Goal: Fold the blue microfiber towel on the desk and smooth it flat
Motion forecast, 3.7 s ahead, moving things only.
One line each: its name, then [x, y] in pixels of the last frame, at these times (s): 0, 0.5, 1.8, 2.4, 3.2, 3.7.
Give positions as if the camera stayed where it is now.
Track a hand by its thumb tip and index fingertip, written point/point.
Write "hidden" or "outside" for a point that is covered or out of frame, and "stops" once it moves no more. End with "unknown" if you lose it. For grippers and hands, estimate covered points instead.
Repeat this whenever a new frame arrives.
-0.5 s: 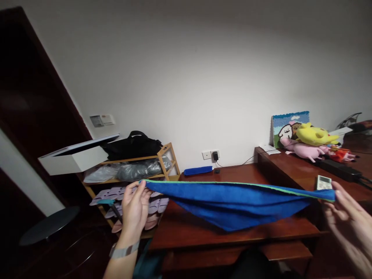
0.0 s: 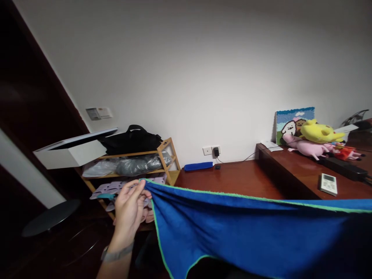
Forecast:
blue microfiber towel with green trim: [256, 232] [227, 211] [220, 196] [222, 205] [222, 201] [219, 205]
left hand: [146, 181]/[139, 182] [162, 172]/[160, 173] [175, 219]/[175, 221] [175, 231]/[174, 233] [184, 193]/[184, 188] [185, 192]/[185, 188]

